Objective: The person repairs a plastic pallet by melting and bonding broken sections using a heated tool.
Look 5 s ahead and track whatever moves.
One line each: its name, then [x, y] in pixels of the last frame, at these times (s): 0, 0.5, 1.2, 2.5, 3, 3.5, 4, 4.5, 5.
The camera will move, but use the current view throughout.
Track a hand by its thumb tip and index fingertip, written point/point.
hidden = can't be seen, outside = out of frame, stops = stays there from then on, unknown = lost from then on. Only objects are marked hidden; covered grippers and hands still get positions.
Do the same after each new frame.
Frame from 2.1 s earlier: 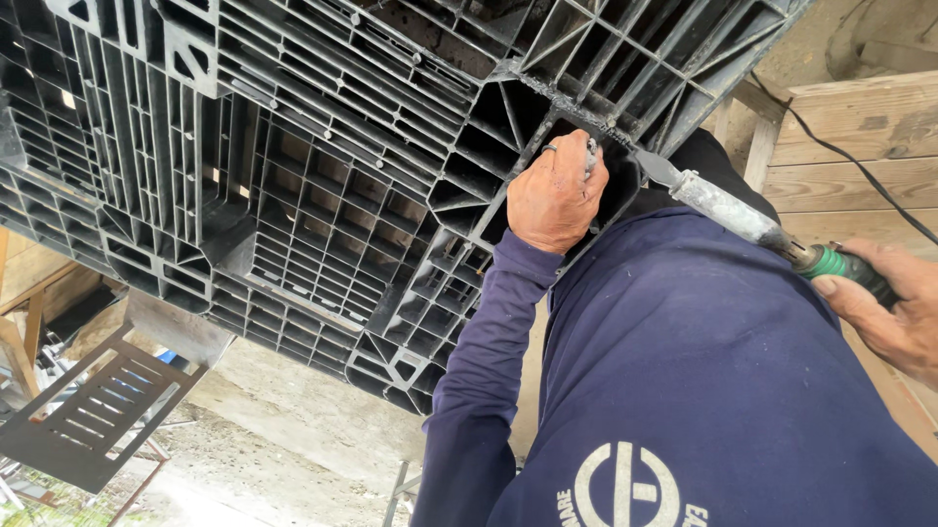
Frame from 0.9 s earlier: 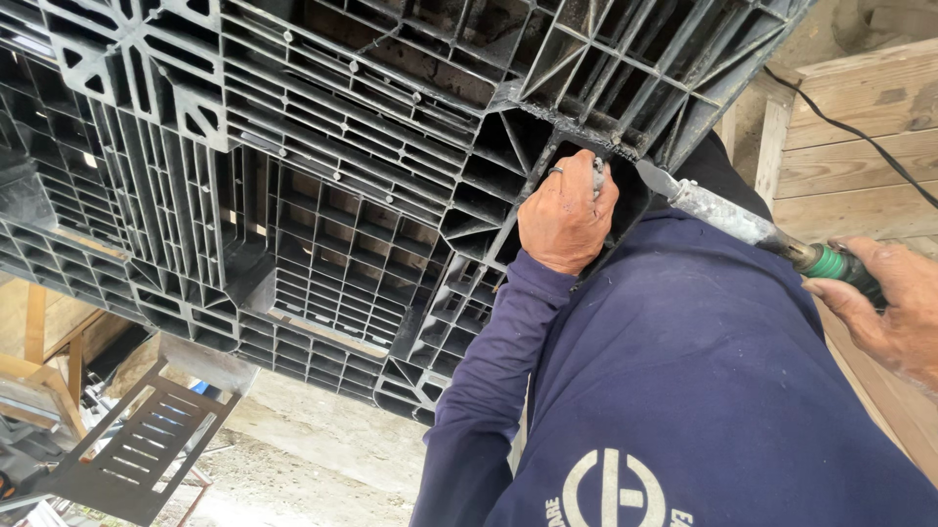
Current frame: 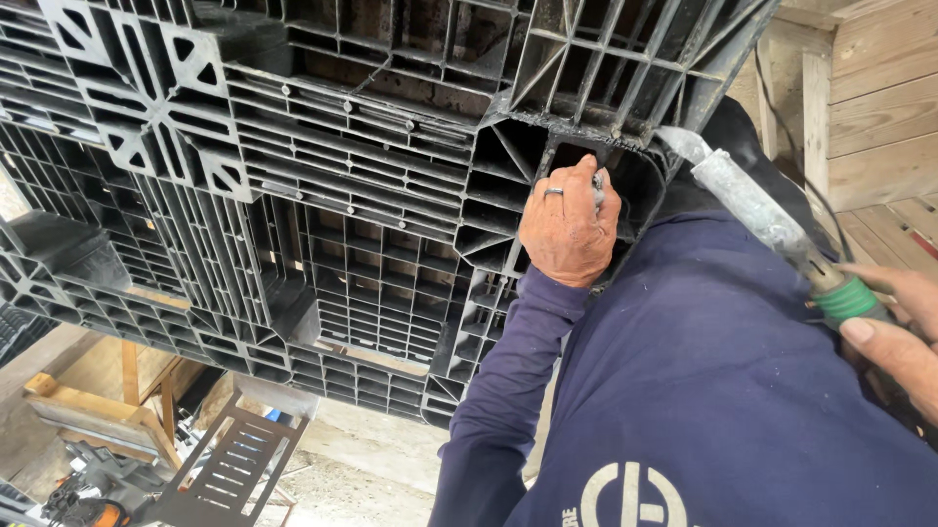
soldering iron with green and black handle: [796, 246] [784, 242] [794, 233] [870, 251] [930, 213] [931, 205] [911, 224] [870, 253] [832, 266]
small crumpled grey rag: [598, 190] [603, 194] [593, 197] [572, 221] [579, 218] [580, 216] [582, 215] [578, 215] [573, 217]
left hand: [600, 172]/[589, 156] [607, 177]/[595, 159] [610, 175]/[590, 164] [584, 207]/[556, 201] [590, 206]/[562, 201] [591, 205]/[565, 200] [593, 205]/[565, 199] [588, 202]/[562, 197] [585, 203]/[558, 197]
right hand: [855, 332]/[838, 289] [861, 328]/[823, 286] [871, 308]/[838, 274] outside/[932, 260] outside outside outside outside [904, 340]/[896, 269]

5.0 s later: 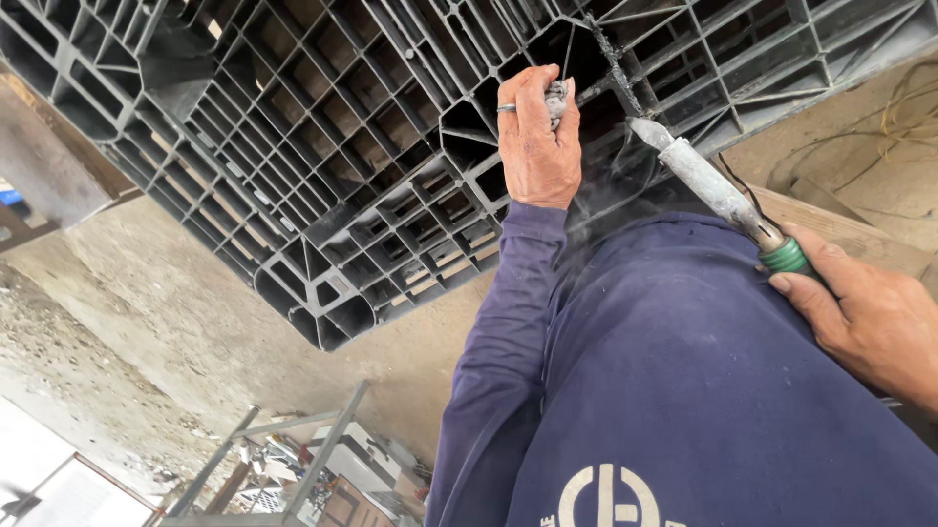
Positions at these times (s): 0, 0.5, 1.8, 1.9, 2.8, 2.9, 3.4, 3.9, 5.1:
soldering iron with green and black handle: [744, 215] [732, 225] [733, 225] [749, 233] [746, 214] [741, 215] [730, 206] [715, 184] [789, 113]
small crumpled grey rag: [555, 101] [556, 103] [544, 100] [544, 100] [543, 98] [541, 97] [526, 67] [540, 70] outside
left hand: [572, 89]/[551, 69] [573, 92]/[553, 69] [571, 88]/[547, 67] [566, 87]/[546, 62] [563, 88]/[548, 59] [562, 87]/[546, 59] [566, 71]/[558, 38] [575, 73]/[568, 49] outside
right hand: [779, 280]/[787, 226] [771, 284]/[748, 272] [776, 282]/[762, 281] [787, 298]/[779, 278] [782, 277]/[790, 233] [776, 278]/[781, 240] [760, 264]/[749, 241] [754, 245]/[742, 226] [782, 203]/[789, 162]

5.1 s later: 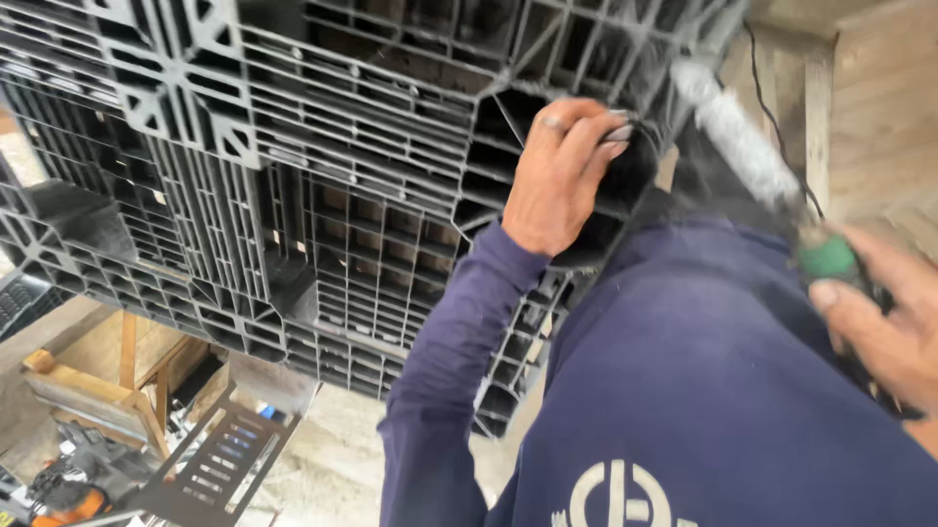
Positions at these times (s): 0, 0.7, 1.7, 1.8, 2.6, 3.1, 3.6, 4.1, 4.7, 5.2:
soldering iron with green and black handle: [788, 198] [713, 225] [654, 181] [651, 175] [736, 122] [762, 234] [753, 213] [751, 220] [740, 225] [748, 240]
small crumpled grey rag: [617, 127] [506, 145] [464, 146] [463, 149] [484, 129] [570, 118] [563, 131] stops
left hand: [607, 142]/[605, 113] [519, 151]/[498, 135] [461, 154]/[443, 135] [462, 154]/[444, 136] [492, 141]/[472, 123] [580, 127]/[572, 104] [572, 147]/[561, 123] [573, 141]/[560, 118] stops
right hand: [818, 293]/[817, 244] [753, 297]/[747, 243] [706, 243]/[704, 178] [701, 239]/[702, 174] [805, 210]/[801, 146] [801, 315]/[804, 258] [792, 292]/[800, 241] [788, 319]/[791, 267] [783, 327]/[787, 252] [781, 333]/[797, 267]

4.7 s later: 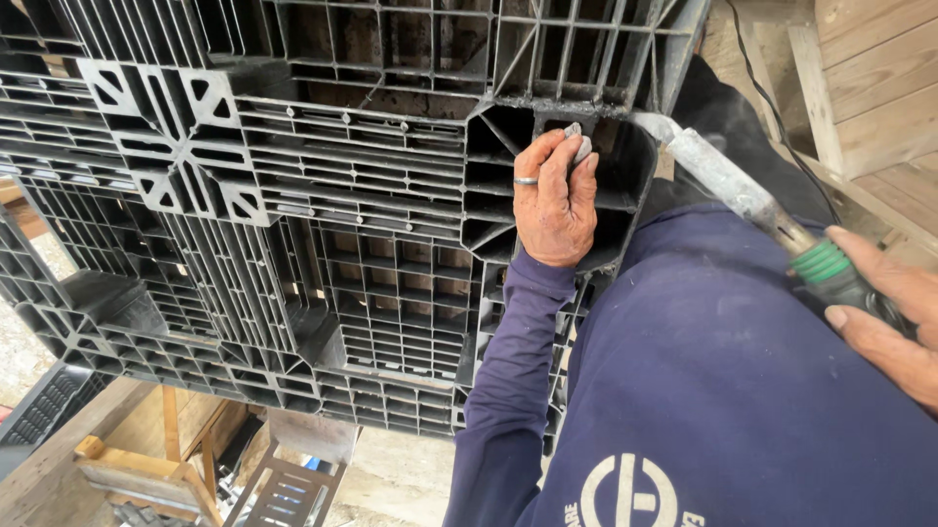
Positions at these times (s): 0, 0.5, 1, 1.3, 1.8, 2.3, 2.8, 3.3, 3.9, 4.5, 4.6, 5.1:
soldering iron with green and black handle: [774, 218] [785, 232] [767, 221] [793, 202] [782, 228] [902, 224] outside outside outside outside outside outside
small crumpled grey rag: [579, 142] [579, 143] [576, 142] [576, 145] [571, 144] [589, 163] [570, 261] [582, 265] [579, 275] [568, 280] stops
left hand: [592, 157]/[577, 137] [593, 156]/[578, 136] [590, 156]/[576, 137] [592, 157]/[576, 138] [588, 157]/[572, 140] [601, 176]/[585, 157] [580, 267]/[561, 256] [597, 272]/[572, 263] [596, 277]/[570, 270] [584, 279]/[559, 278] stops
right hand: [837, 318]/[829, 240] [836, 324]/[843, 254] [824, 315]/[840, 236] [868, 293]/[874, 217] [850, 331]/[857, 262] [907, 303]/[893, 227] outside/[898, 146] outside/[907, 84] outside/[927, 38] outside/[925, 10] outside/[924, 6] outside/[914, 7]

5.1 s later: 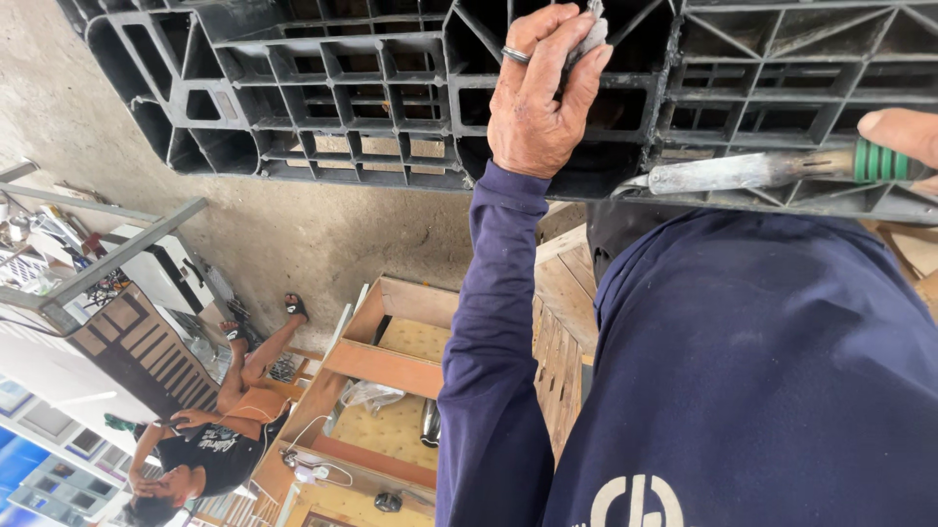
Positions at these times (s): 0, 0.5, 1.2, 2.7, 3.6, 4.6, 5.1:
soldering iron with green and black handle: [791, 167] [812, 134] outside outside outside [797, 295] [782, 281]
small crumpled grey rag: [591, 32] [559, 12] [867, 282] hidden hidden hidden hidden
small black plastic strip: hidden hidden hidden [829, 238] [866, 256] [623, 257] [620, 253]
left hand: [604, 54]/[587, 20] [573, 27]/outside [848, 268]/[859, 223] [875, 238]/[844, 213] [850, 272]/[847, 254] [633, 261]/[624, 252] [623, 263]/[615, 255]
right hand: [863, 127]/[859, 94] [896, 174]/[896, 115] outside outside outside [863, 368]/[851, 305] [838, 342]/[833, 278]

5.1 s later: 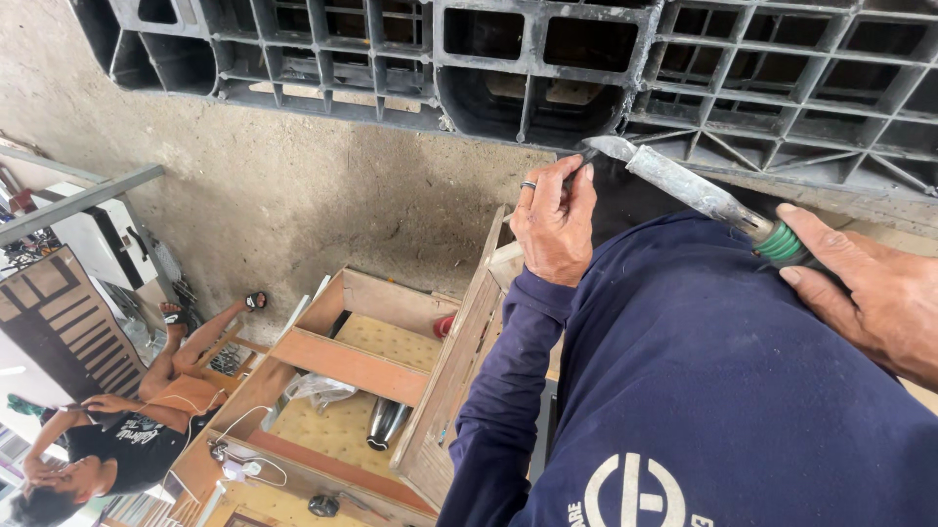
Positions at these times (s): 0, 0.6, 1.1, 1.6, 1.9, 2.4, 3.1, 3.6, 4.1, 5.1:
soldering iron with green and black handle: [736, 214] [731, 203] [732, 204] [736, 205] [747, 211] [735, 216] [735, 219] [734, 213] [741, 225] [786, 211]
right hand: [785, 274]/[784, 208] [774, 263]/[779, 198] [777, 269]/[783, 204] [780, 271]/[783, 209] [796, 273]/[792, 216] [782, 278]/[786, 216] [780, 280]/[783, 217] [774, 279]/[782, 210] [792, 280]/[787, 224] [824, 287]/[830, 234]

